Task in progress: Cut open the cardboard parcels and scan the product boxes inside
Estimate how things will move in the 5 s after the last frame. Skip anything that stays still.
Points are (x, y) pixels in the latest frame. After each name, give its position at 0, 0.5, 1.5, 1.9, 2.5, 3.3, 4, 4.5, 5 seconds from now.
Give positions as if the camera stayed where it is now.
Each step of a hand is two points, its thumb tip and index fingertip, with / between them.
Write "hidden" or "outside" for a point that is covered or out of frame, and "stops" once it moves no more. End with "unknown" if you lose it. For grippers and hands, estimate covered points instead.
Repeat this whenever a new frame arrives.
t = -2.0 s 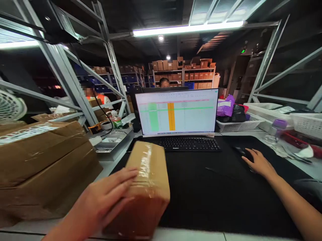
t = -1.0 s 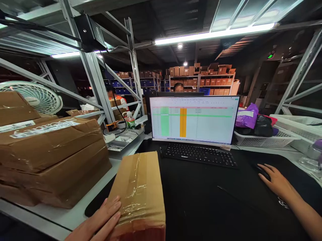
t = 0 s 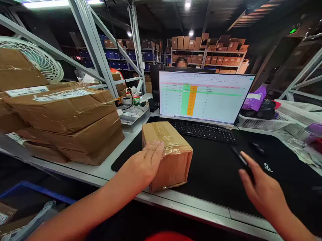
small taped cardboard parcel: (168, 155) (166, 161) (138, 169) (140, 162) (143, 160) (147, 158) (149, 159) (150, 159) (155, 163)
black utility knife: (241, 159) (182, 166) (152, 155) (171, 122) (155, 136) (201, 153) (204, 154) (207, 155) (207, 155)
left hand: (153, 158)/(167, 143) (159, 160)/(164, 151) (130, 174)/(133, 158) (124, 171)/(126, 157) (129, 180)/(134, 155) (120, 190)/(144, 157) (130, 178)/(143, 160) (131, 164)/(135, 160) (152, 154)/(149, 150)
right hand: (241, 171)/(242, 153) (211, 181)/(190, 167) (162, 143)/(159, 146) (179, 113)/(178, 118) (157, 130)/(163, 130) (200, 150)/(201, 152) (142, 158)/(153, 154) (180, 155)/(178, 160) (167, 170)/(172, 160)

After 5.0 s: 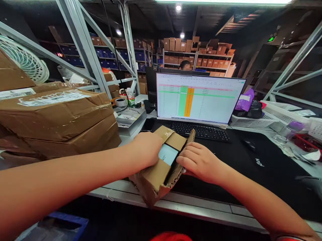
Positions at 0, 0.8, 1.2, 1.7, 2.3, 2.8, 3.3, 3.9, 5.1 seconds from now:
small taped cardboard parcel: (162, 166) (158, 164) (140, 165) (139, 169) (141, 172) (150, 152) (145, 156) (142, 159) hidden
black utility knife: (210, 155) (210, 155) (210, 155) (197, 160) (197, 161) (215, 138) (145, 191) (136, 198) (219, 155)
pale blue product box: (168, 155) (167, 152) (155, 163) (148, 165) (147, 167) (151, 147) (142, 143) (135, 147) (144, 145)
left hand: (157, 157)/(153, 153) (147, 142)/(145, 143) (148, 141)/(166, 135) (158, 149)/(160, 138) (161, 145)/(161, 143) (149, 126)/(146, 125) (135, 136)/(137, 138) (124, 136)/(126, 137) unknown
right hand: (176, 172)/(179, 162) (172, 186)/(168, 172) (208, 159)/(203, 150) (204, 162)/(196, 156) (211, 157)/(200, 152) (218, 144)/(214, 135) (181, 190)/(162, 178) (169, 190)/(151, 179) (220, 158)/(218, 154)

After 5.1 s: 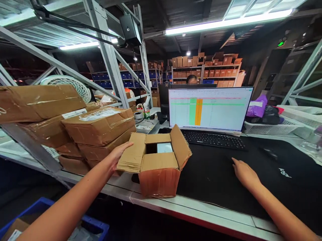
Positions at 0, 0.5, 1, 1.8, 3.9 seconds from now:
small taped cardboard parcel: hidden (155, 164) (160, 167) (158, 163) (145, 152)
pale blue product box: (165, 148) (165, 148) (158, 153) (160, 149) (201, 161)
right hand: (236, 166)/(233, 162) (169, 141)/(164, 142) (169, 156)/(157, 148) (167, 160)/(156, 139) (304, 181)/(305, 187)

